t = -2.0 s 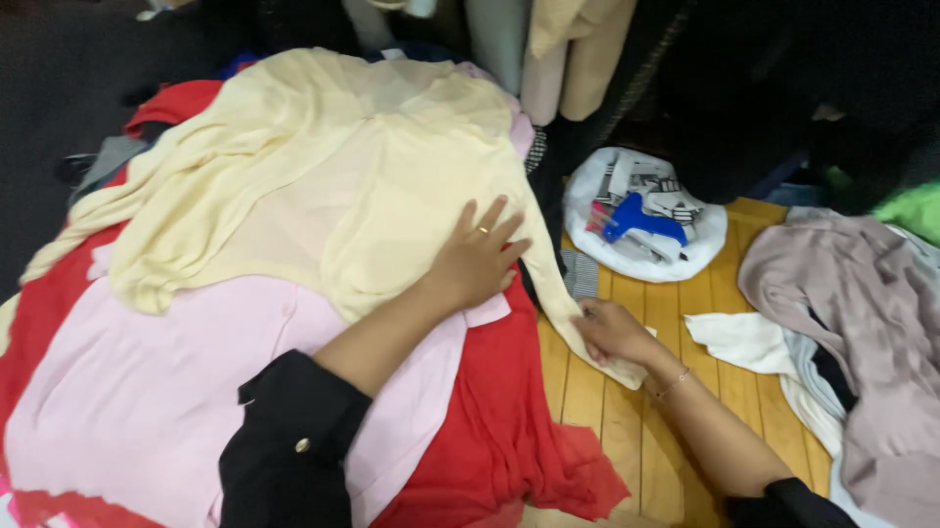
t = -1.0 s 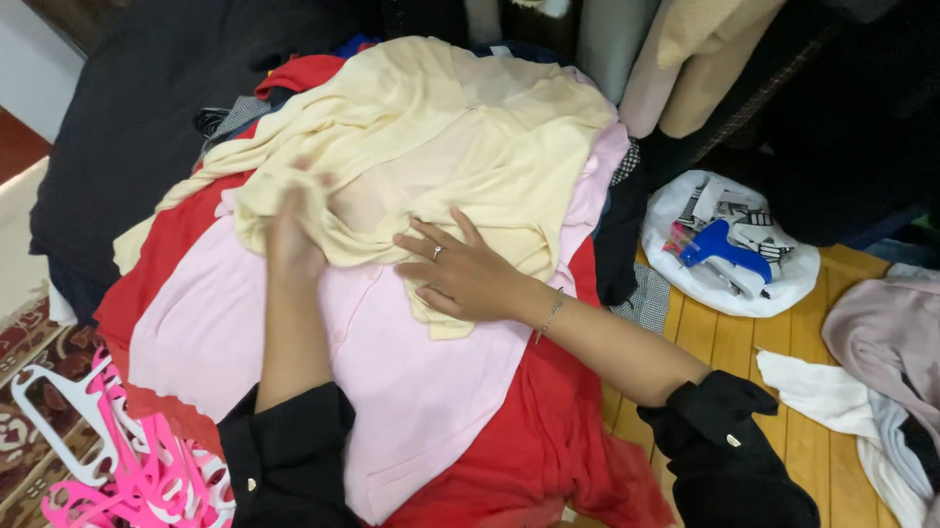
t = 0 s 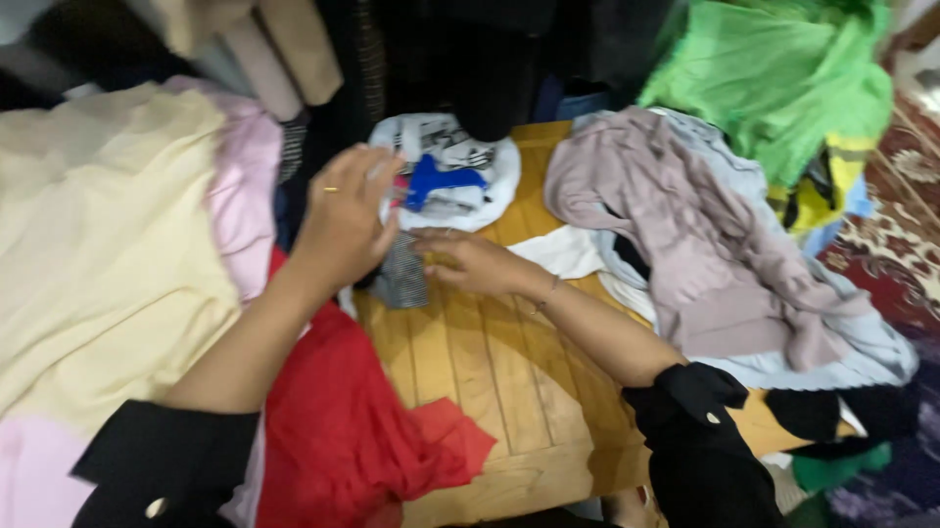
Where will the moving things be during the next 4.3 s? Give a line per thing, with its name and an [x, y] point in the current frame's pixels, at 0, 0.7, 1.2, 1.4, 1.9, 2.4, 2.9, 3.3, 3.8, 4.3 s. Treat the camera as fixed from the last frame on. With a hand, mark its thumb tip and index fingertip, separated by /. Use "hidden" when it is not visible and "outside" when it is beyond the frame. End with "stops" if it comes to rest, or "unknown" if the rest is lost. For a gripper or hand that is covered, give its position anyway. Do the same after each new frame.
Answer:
mauve knit top: [683, 235] [673, 223] [668, 222] [686, 216] [677, 223] [637, 239] [516, 292] [498, 289] [500, 284] [506, 276]
left hand: [393, 214]/[401, 158] [589, 208]/[588, 182] [576, 176]/[563, 166] [576, 165]/[577, 163] [539, 157]/[537, 155] [505, 170]/[507, 164] [374, 240]/[373, 235] [355, 253]/[353, 239] [430, 327]/[443, 311] [329, 292]/[335, 298]
right hand: [424, 272]/[408, 249] [704, 202]/[708, 178] [710, 188]/[731, 174] [733, 177]/[735, 173] [740, 178]/[730, 183] [681, 155]/[672, 162] [528, 180]/[524, 192] [593, 190]/[599, 188] [572, 251]/[568, 245] [748, 165]/[747, 153]

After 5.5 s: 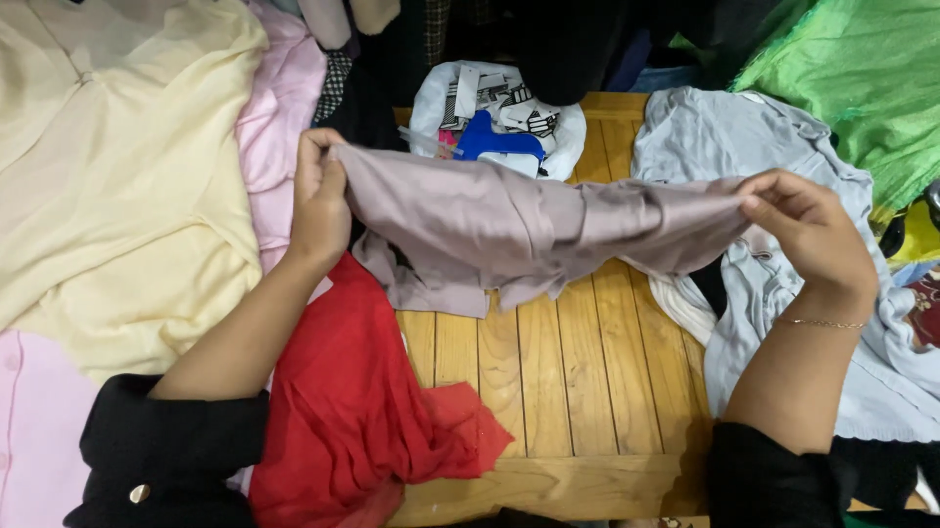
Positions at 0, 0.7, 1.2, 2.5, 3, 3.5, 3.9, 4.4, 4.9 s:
mauve knit top: [529, 227] [551, 284] [550, 278] [548, 283] [546, 280] [546, 282] [548, 281] [546, 264] [543, 268]
left hand: [334, 158]/[340, 150] [470, 292]/[476, 266] [440, 274]/[435, 280] [494, 238]/[498, 225] [489, 235]/[495, 210] [489, 278]/[507, 261] [461, 243]/[459, 253] [428, 209]/[432, 194] [430, 212]/[430, 196]
right hand: [742, 202]/[738, 199] [586, 258]/[583, 229] [636, 275]/[630, 268] [544, 242]/[536, 230] [563, 217]/[559, 217] [562, 229]/[573, 253] [568, 224]/[588, 182] [622, 207]/[675, 149] [603, 217]/[648, 164]

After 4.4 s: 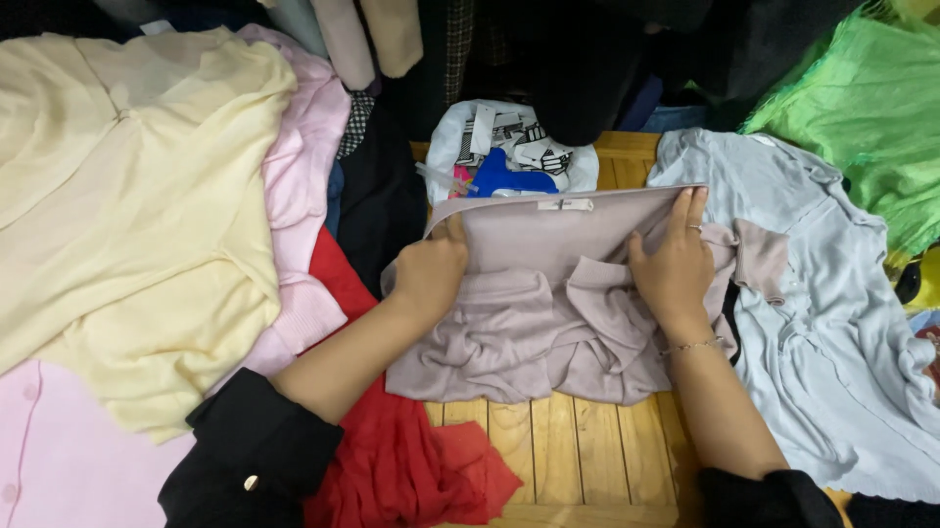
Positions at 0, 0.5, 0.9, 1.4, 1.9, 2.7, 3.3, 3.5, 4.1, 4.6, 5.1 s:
mauve knit top: [558, 301] [555, 303] [553, 308] [548, 309] [558, 319] stops
blue tagging gun: [507, 177] [507, 177] [507, 177] [507, 177] [507, 177] [507, 177] [507, 177] [497, 178] [604, 180] [591, 194] [590, 192]
left hand: [443, 242]/[447, 227] [444, 244]/[444, 228] [452, 236]/[452, 222] [447, 208]/[446, 208] [503, 249]/[515, 238] [553, 259]/[543, 258] [544, 265]/[544, 259] [541, 265]/[541, 258] [539, 222]/[541, 222] [513, 200]/[514, 174] [517, 186]/[521, 167]
right hand: [635, 245]/[688, 191] [615, 253]/[661, 204] [618, 248]/[651, 205] [647, 229]/[645, 237] [617, 225]/[617, 229] [620, 226]/[617, 231] [548, 199]/[546, 178] [504, 202]/[512, 161] [577, 175]/[586, 178] [570, 198]/[562, 196] [569, 194]/[561, 192]

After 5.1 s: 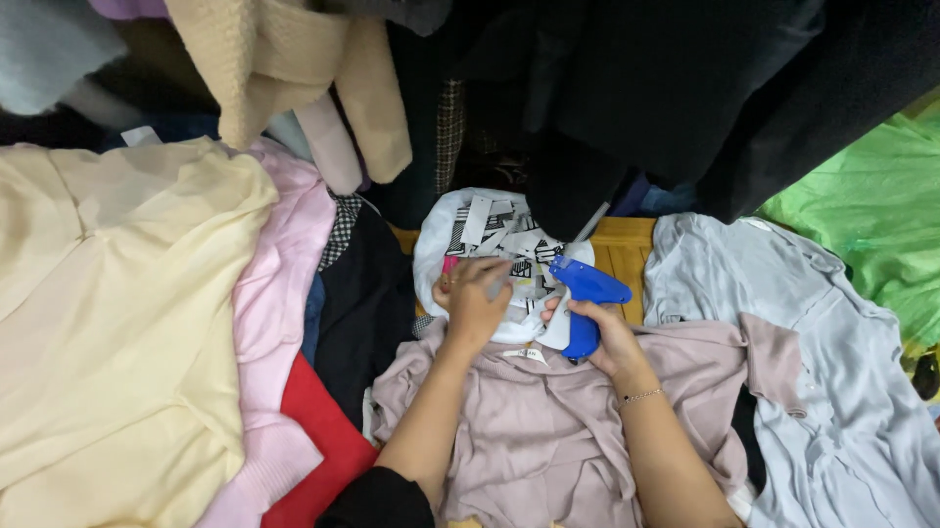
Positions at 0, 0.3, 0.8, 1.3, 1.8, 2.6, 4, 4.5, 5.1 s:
blue tagging gun: [585, 293] [586, 294] [587, 293] [586, 294] [588, 294] [587, 294] [577, 312] [582, 315] [621, 360]
black and white paper tag: hidden hidden hidden hidden hidden hidden [524, 317] [536, 319] [584, 357]
left hand: [508, 285]/[512, 266] [469, 269]/[474, 256] [495, 284]/[507, 264] [513, 290]/[502, 259] [489, 281]/[489, 264] [487, 283]/[491, 263] [543, 298]/[543, 273] [540, 297]/[550, 276] [564, 345]/[566, 331]
right hand: [564, 299]/[555, 294] [567, 300]/[556, 294] [569, 301]/[556, 294] [569, 303]/[558, 293] [567, 300]/[554, 295] [568, 299]/[554, 292] [560, 330]/[544, 316] [577, 323]/[559, 292] [601, 358]/[593, 345]

